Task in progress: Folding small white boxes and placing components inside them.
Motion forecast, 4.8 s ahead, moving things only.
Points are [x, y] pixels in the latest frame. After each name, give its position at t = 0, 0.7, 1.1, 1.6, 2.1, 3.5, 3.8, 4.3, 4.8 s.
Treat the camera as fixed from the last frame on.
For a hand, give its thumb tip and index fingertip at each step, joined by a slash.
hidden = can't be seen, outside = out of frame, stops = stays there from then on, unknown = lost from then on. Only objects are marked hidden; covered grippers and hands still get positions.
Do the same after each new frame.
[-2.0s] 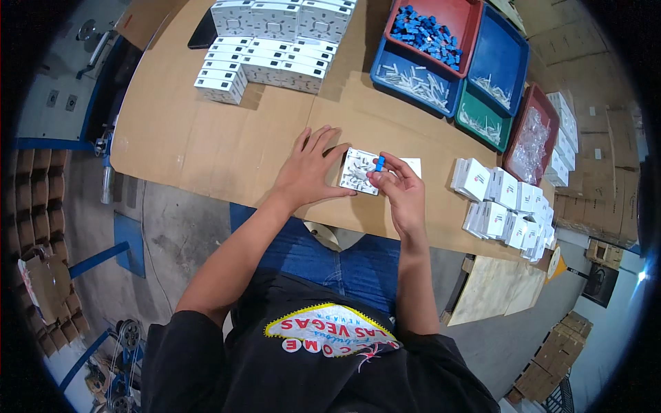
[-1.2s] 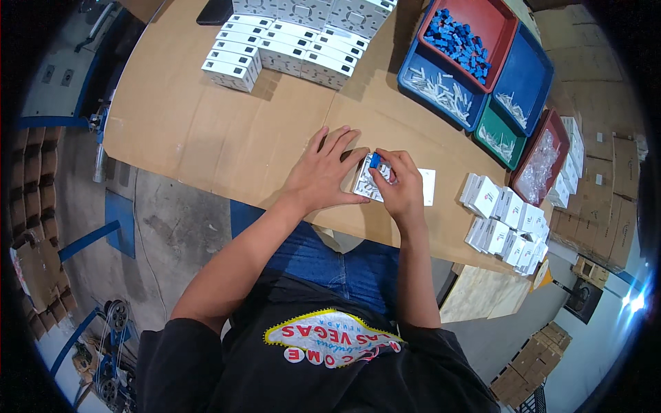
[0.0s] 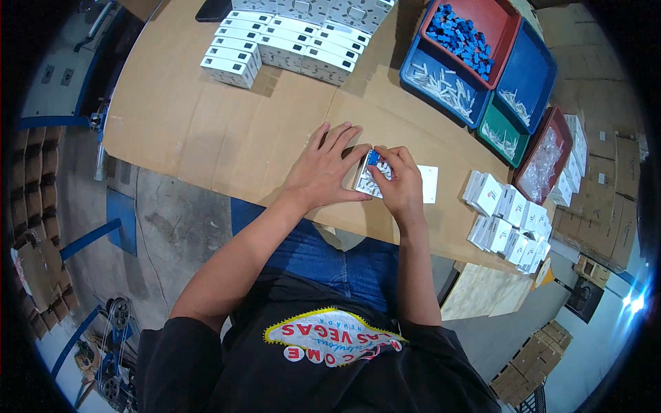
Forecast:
small blue connector: [373, 158] [373, 158] [372, 157] [372, 158] [370, 157] [352, 156] [353, 156] [361, 165] [357, 166]
white lid with logo: [427, 184] [427, 184] [427, 184] [427, 184] [427, 184] [433, 207] [428, 207] [394, 199] [409, 211]
right hand: [373, 169]/[378, 150] [374, 168]/[378, 150] [373, 168]/[377, 151] [372, 166]/[375, 153] [407, 159]/[413, 145] [452, 192]/[431, 164] [439, 190]/[425, 167] [369, 195]/[413, 169] [374, 210]/[430, 180]

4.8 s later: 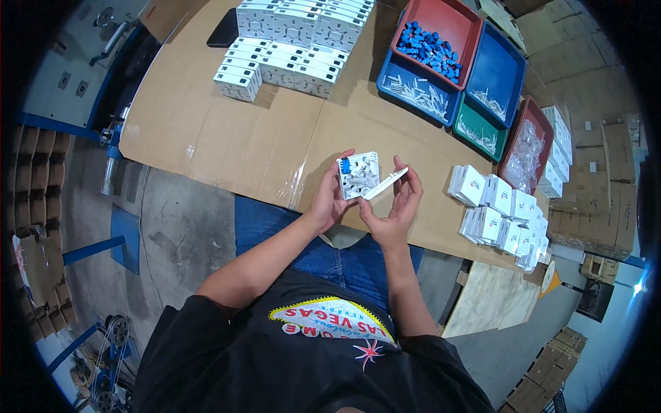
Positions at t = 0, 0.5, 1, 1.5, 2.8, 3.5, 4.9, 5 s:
small blue connector: [345, 166] [346, 166] [343, 165] [353, 172] hidden hidden [311, 151] [317, 153]
white plastic box base: [358, 174] [361, 178] [356, 179] [358, 183] [357, 184] [362, 183] [342, 164] [343, 165]
white lid with logo: [386, 184] [404, 189] [419, 190] [373, 182] [365, 184] [374, 183] [341, 180] [348, 174]
left hand: [336, 162]/[353, 152] [341, 161]/[363, 155] [338, 161]/[361, 153] [342, 163]/[369, 161] [342, 164]/[368, 160] [366, 209]/[371, 174] [334, 201]/[345, 160] [338, 199]/[350, 159]
right hand: [361, 199]/[408, 166] [400, 195]/[426, 163] [447, 187]/[418, 159] [357, 187]/[385, 162] [350, 187]/[379, 163] [361, 186]/[386, 164] [349, 209]/[364, 203] [352, 206]/[365, 200]

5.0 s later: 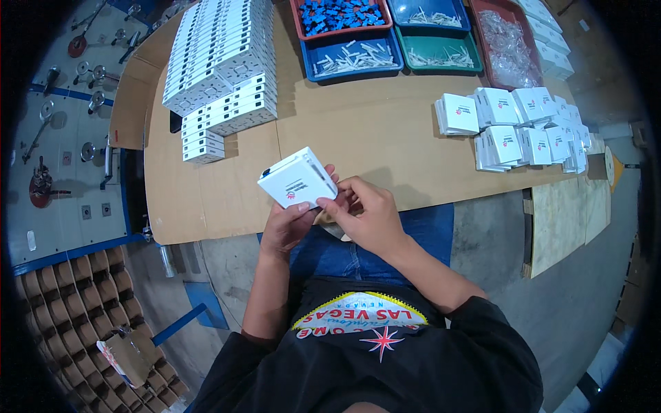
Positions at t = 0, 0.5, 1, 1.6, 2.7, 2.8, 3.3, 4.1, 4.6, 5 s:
small blue connector: [270, 178] [301, 169] [329, 162] [329, 162] hidden hidden hidden hidden hidden hidden
white plastic box base: [302, 173] [331, 180] [341, 180] [339, 181] [340, 180] [337, 182] [318, 176] [303, 187] [294, 208] [295, 208]
white lid with logo: [296, 184] [334, 182] [352, 180] [348, 180] [348, 179] [344, 182] [320, 181] [297, 202] [293, 222] [294, 221]
left hand: [308, 207]/[312, 163] [333, 189]/[344, 170] [319, 175]/[356, 164] [316, 175]/[355, 164] [320, 178]/[348, 168] [340, 192]/[350, 180] [320, 199]/[325, 178] [305, 216]/[309, 185] [304, 235]/[303, 204] [305, 233]/[313, 199]
right hand: [323, 206]/[336, 194] [345, 202]/[333, 154] [354, 213]/[348, 154] [349, 215]/[347, 155] [347, 214]/[344, 154] [345, 214]/[342, 154] [342, 198]/[340, 181] [326, 217]/[328, 190] [325, 227]/[321, 198] [323, 228]/[321, 200]

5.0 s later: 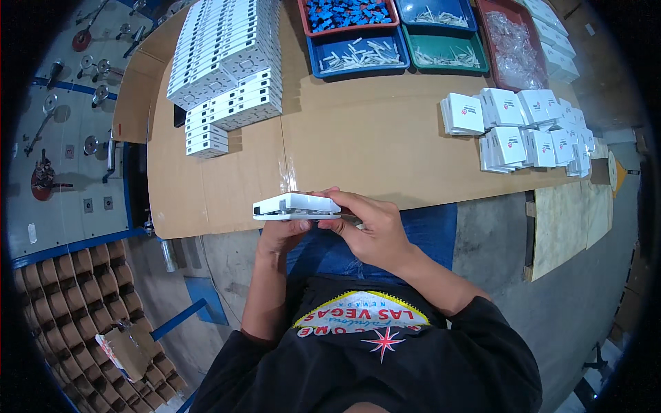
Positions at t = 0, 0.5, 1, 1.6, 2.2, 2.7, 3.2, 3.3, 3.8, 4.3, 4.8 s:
white plastic box base: [297, 203] [309, 178] [328, 174] [343, 188] [341, 204] [346, 213] stops
white lid with logo: [296, 217] [314, 188] [334, 187] [346, 200] [344, 215] [348, 225] stops
left hand: [307, 229]/[316, 196] [322, 204]/[317, 178] [330, 199]/[329, 176] [335, 210]/[327, 186] [321, 225]/[322, 198] [325, 233]/[325, 205] stops
right hand: [326, 224]/[324, 196] [338, 203]/[337, 185] [352, 194]/[348, 176] [362, 198]/[361, 169] [360, 219]/[357, 184] [363, 227]/[363, 194] [363, 222]/[363, 191] [362, 222]/[362, 191] [362, 223]/[363, 191] [359, 228]/[361, 192] [357, 224]/[361, 193]

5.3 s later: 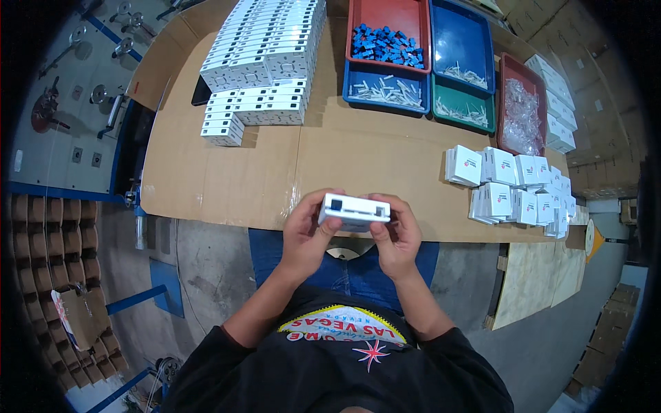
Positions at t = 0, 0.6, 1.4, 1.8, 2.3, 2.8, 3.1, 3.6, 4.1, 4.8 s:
white plastic box base: [355, 206] [346, 209] [356, 224] [353, 228] [348, 223] [349, 202] [344, 216] [363, 230] [362, 230] [373, 240]
white lid with logo: [353, 219] [350, 219] [358, 232] [355, 236] [350, 232] [341, 215] [340, 229] [362, 243] [359, 241] [371, 250]
left hand: [341, 219]/[335, 195] [343, 223]/[337, 200] [351, 239]/[356, 216] [348, 240]/[351, 221] [341, 238]/[343, 216] [311, 210]/[332, 190] [319, 224]/[315, 175] [333, 249]/[341, 216] [332, 244]/[342, 213] [345, 249]/[353, 224]
right hand: [371, 226]/[374, 199] [360, 215]/[372, 184] [366, 233]/[362, 211] [356, 237]/[358, 214] [368, 230]/[362, 200] [356, 233]/[366, 203] [359, 233]/[368, 207] [374, 254]/[384, 227] [356, 257]/[381, 228] [391, 267]/[385, 226]

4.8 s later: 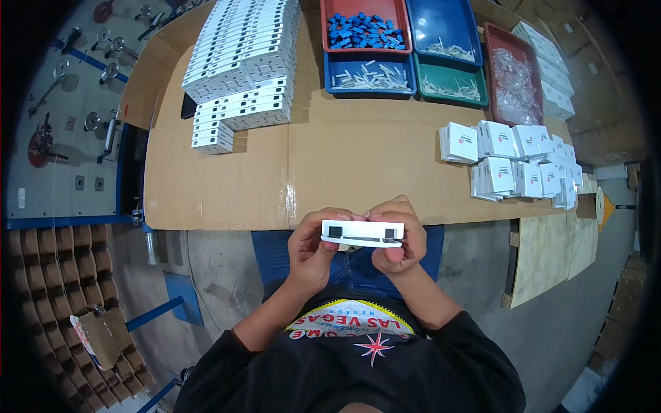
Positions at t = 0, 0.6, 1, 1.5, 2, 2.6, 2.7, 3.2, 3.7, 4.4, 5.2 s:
white plastic box base: [362, 231] [371, 234] [369, 237] [367, 240] [368, 235] [365, 240] [365, 233] [353, 208] [355, 207] [339, 181] [282, 135]
white lid with logo: [362, 243] [369, 245] [369, 248] [367, 252] [368, 247] [365, 249] [365, 242] [354, 218] [356, 210] [334, 184] [283, 127]
left hand: [335, 244]/[342, 218] [351, 254]/[352, 218] [350, 251]/[351, 225] [348, 254]/[350, 226] [355, 253]/[350, 223] [348, 254]/[347, 226] [346, 247]/[348, 222] [322, 188]/[333, 202] [336, 190]/[345, 192] [324, 201]/[326, 169] [284, 191]/[279, 182]
right hand: [382, 259]/[375, 216] [390, 254]/[384, 220] [388, 259]/[383, 223] [386, 266]/[380, 226] [387, 258]/[382, 224] [383, 259]/[380, 226] [385, 252]/[379, 222] [371, 188]/[370, 202] [377, 179]/[370, 192] [340, 210]/[344, 180] [294, 140]/[299, 129]

